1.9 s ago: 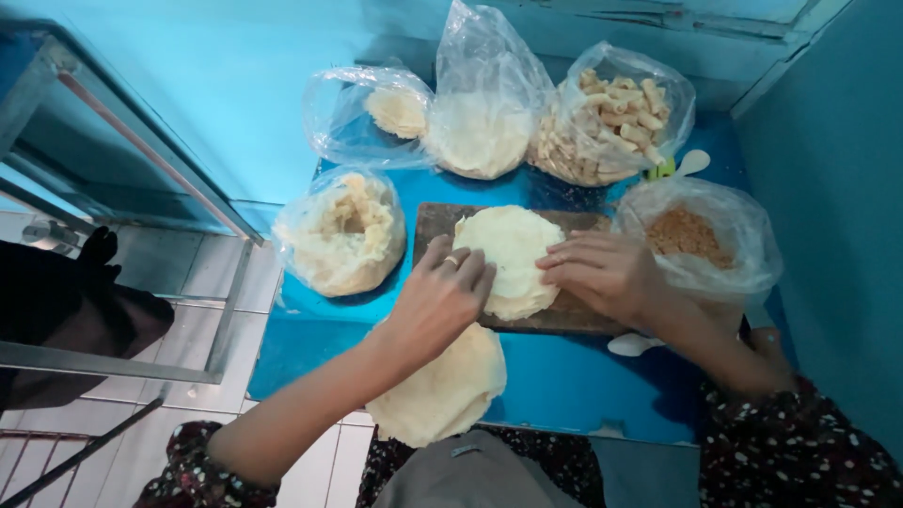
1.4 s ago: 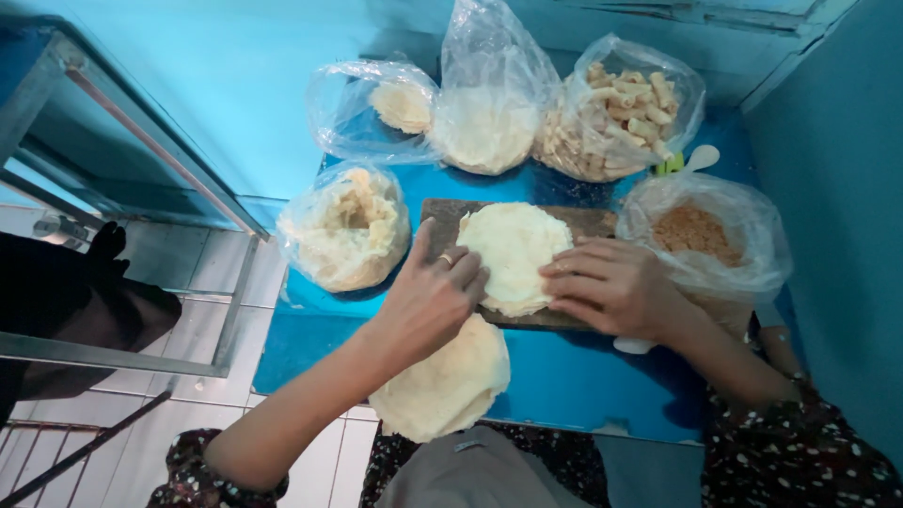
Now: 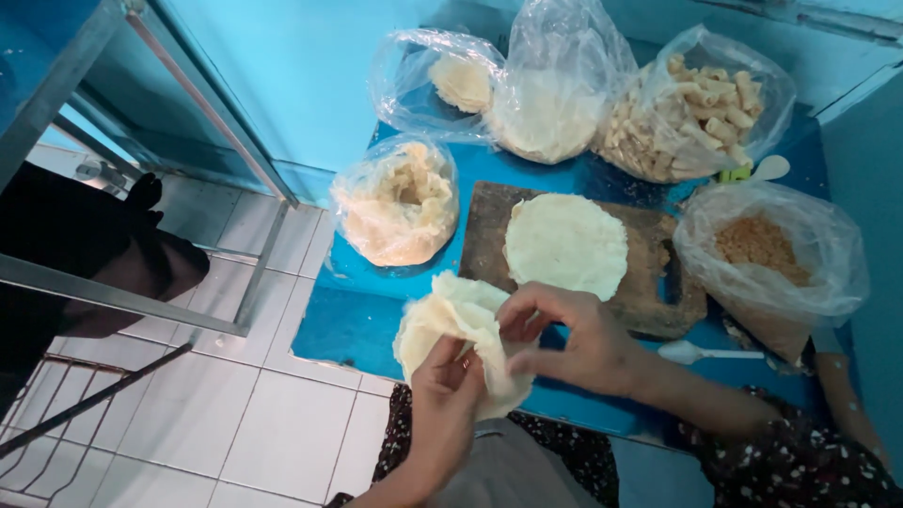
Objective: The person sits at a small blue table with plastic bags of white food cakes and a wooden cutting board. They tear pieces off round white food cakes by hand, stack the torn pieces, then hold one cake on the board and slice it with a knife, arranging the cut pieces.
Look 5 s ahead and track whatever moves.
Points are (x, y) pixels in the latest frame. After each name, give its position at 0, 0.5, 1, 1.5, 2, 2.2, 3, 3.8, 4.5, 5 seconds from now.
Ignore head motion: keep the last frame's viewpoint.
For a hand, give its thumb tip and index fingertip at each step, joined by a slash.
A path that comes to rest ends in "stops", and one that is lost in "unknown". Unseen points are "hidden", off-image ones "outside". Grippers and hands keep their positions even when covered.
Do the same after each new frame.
thin round white wrapper: (468, 327) (483, 335) (473, 342) (523, 341) (605, 244) (696, 229) (572, 250) stops
left hand: (487, 361)/(479, 320) (489, 376)/(462, 312) (470, 364)/(479, 334) (464, 383)/(456, 333) (436, 359)/(440, 336) (444, 347)/(418, 306) (533, 261)/(538, 256) (499, 261)/(508, 255) (530, 205)/(542, 195) (530, 200)/(545, 184)
right hand: (514, 364)/(506, 323) (527, 341)/(507, 327) (518, 350)/(495, 328) (547, 293)/(521, 288) (620, 200)/(613, 193) (682, 193)/(671, 170) (611, 278)/(604, 272) (635, 245)/(627, 233) (603, 221)/(608, 200) (604, 211)/(605, 204)

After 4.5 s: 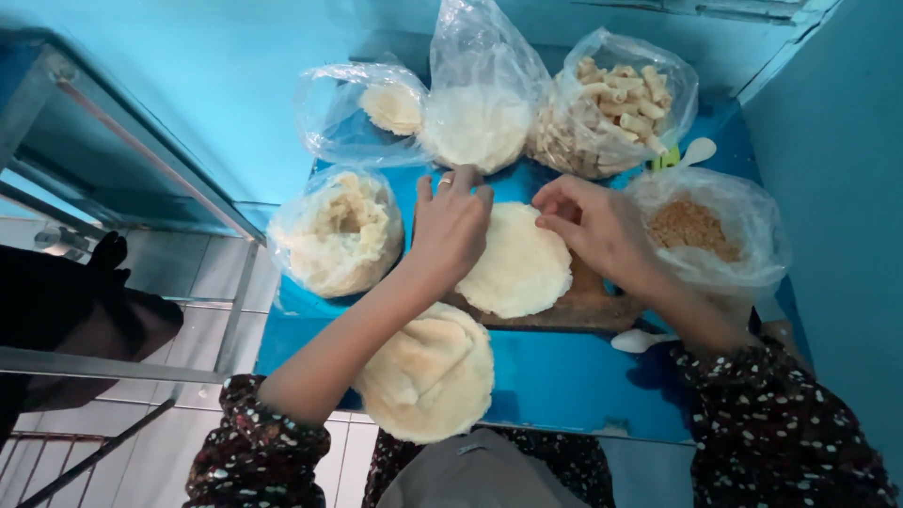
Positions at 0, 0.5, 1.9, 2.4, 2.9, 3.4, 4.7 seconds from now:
thin round white wrapper: (514, 260) (511, 257) (476, 272) stops
thin round white wrapper: (427, 364) (427, 364) (447, 279) (423, 323) (422, 340) (458, 333) (536, 270)
left hand: (472, 217)/(482, 206) (471, 213)/(482, 195) (425, 445)/(417, 427) (388, 345)/(418, 315) (430, 369)/(397, 322) (446, 378)/(409, 313) (405, 365)/(364, 304)
right hand: (540, 224)/(543, 203) (539, 214)/(540, 207) (492, 249)/(481, 245) (450, 342)/(441, 323) (455, 363)/(462, 346) (450, 349)/(440, 296) (551, 239)/(534, 219)

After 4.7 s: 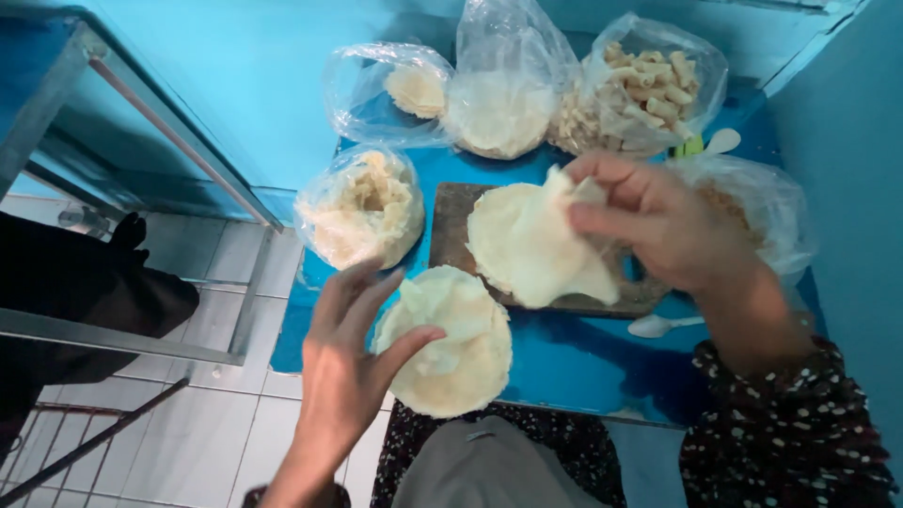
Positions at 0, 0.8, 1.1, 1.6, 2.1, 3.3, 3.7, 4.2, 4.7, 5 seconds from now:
thin round white wrapper: (562, 247) (520, 256) (533, 177) (525, 234) (530, 233) (536, 235) (536, 233) (537, 235) (556, 253) (556, 253)
thin round white wrapper: (443, 325) (443, 325) (443, 325) (443, 325) (443, 325) (443, 325) (443, 325) (443, 325) (428, 332) (442, 274)
left hand: (431, 335)/(394, 274) (459, 245)/(483, 252) (489, 196)/(491, 195) (477, 270)/(495, 250) (481, 285)/(486, 254) (483, 192)/(487, 190) (485, 194)/(490, 188) (476, 207)/(485, 186) (371, 288)/(364, 258) (463, 320)/(405, 207)
right hand: (579, 216)/(562, 197) (577, 225)/(553, 211) (582, 168)/(569, 146) (583, 274)/(566, 270) (604, 273)/(577, 266) (548, 187)/(555, 179) (547, 184)/(559, 178) (553, 200)/(554, 189) (467, 339)/(460, 328) (450, 235)/(450, 231)

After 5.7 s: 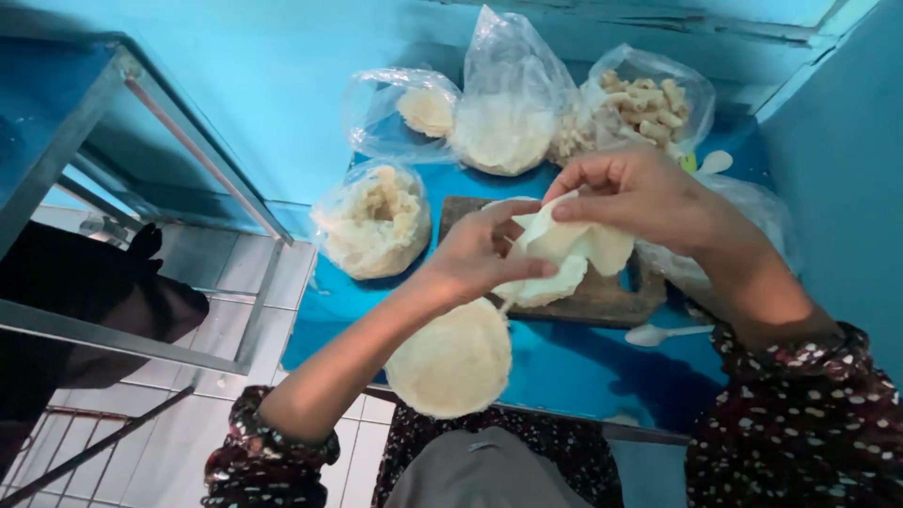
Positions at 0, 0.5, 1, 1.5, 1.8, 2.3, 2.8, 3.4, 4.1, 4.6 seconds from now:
thin round white wrapper: (567, 240) (530, 243) (526, 248) (539, 213) (512, 246) (534, 180) (525, 245) (523, 245) stops
thin round white wrapper: (449, 357) (449, 357) (449, 357) (449, 357) (449, 357) (449, 357) (449, 357) (449, 357) (435, 333) (437, 317)
stack of round cream wrappers: (449, 357) (449, 357) (449, 357) (449, 357) (449, 357) (449, 357) (449, 357) (449, 357) (437, 336) (440, 323)
left hand: (540, 271)/(536, 214) (487, 260)/(507, 240) (484, 288)/(503, 260) (505, 219)/(505, 214) (465, 205)/(461, 222) (490, 199)/(490, 191) (484, 284)/(499, 262) (497, 295)/(489, 279) (335, 356)/(332, 333) (395, 344)/(430, 325)
right hand: (562, 214)/(551, 209) (574, 253)/(559, 242) (566, 288)/(558, 273) (581, 211)/(573, 204) (561, 197)/(550, 191) (572, 171)/(567, 161) (579, 271)/(566, 261) (575, 277)/(567, 264) (465, 368)/(463, 352) (473, 383)/(461, 360)

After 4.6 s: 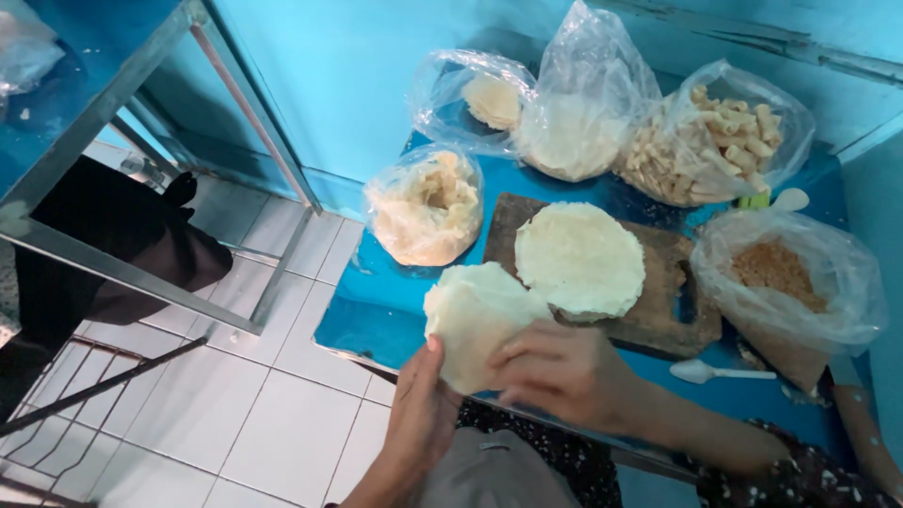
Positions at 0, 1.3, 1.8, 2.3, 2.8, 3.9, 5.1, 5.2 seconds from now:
thin round white wrapper: (483, 322) (509, 323) (513, 328) (506, 331) (507, 352) (569, 250) (586, 264) (590, 262)
stack of round cream wrappers: (483, 327) (509, 334) (510, 339) (501, 339) (491, 355) (421, 313) stops
left hand: (431, 340)/(466, 325) (470, 363)/(492, 339) (485, 375)/(476, 322) (474, 370)/(466, 320) (463, 392)/(478, 353) (577, 298)/(563, 230) (581, 231)/(588, 181) (582, 233)/(590, 175)
right hand: (511, 396)/(502, 371) (506, 378)/(519, 337) (515, 363)/(524, 342) (525, 352)/(528, 340) (515, 347)/(512, 325) (601, 258)/(590, 208) (618, 264)/(607, 241) (619, 253)/(610, 239)

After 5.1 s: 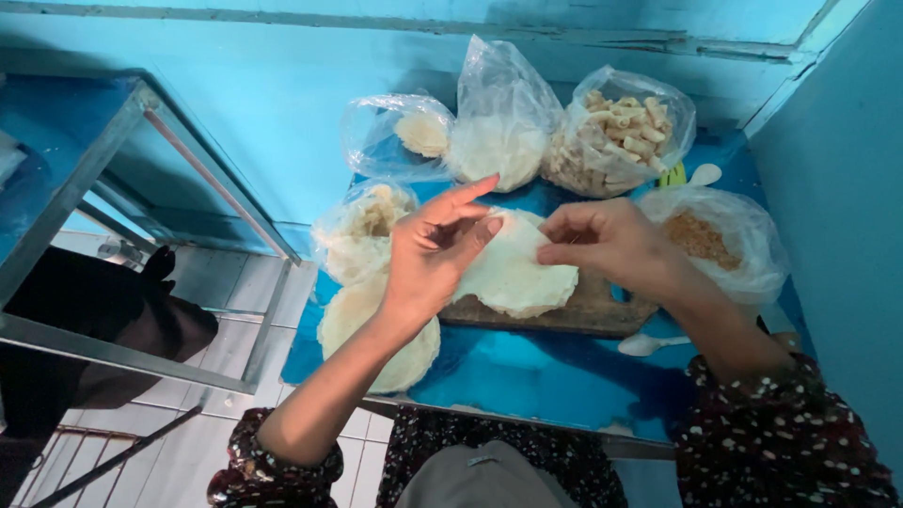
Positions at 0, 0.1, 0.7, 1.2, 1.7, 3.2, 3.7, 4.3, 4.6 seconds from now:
thin round white wrapper: (508, 257) (510, 254) (525, 258) (525, 260) (520, 250) (516, 256) (497, 195) (405, 249) (386, 270)
left hand: (497, 228)/(494, 184) (498, 230)/(494, 179) (496, 229)/(494, 196) (473, 233)/(486, 212) (479, 230)/(481, 200) (474, 312)/(491, 291) (446, 189)/(448, 171) (340, 255)/(339, 229) (377, 241)/(376, 220)
right hand: (545, 253)/(533, 235) (544, 244)/(535, 233) (540, 212)/(547, 205) (538, 222)/(544, 197) (557, 216)/(553, 190) (566, 295)/(559, 287) (543, 178)/(543, 146) (449, 194)/(433, 158) (420, 392)/(377, 391)

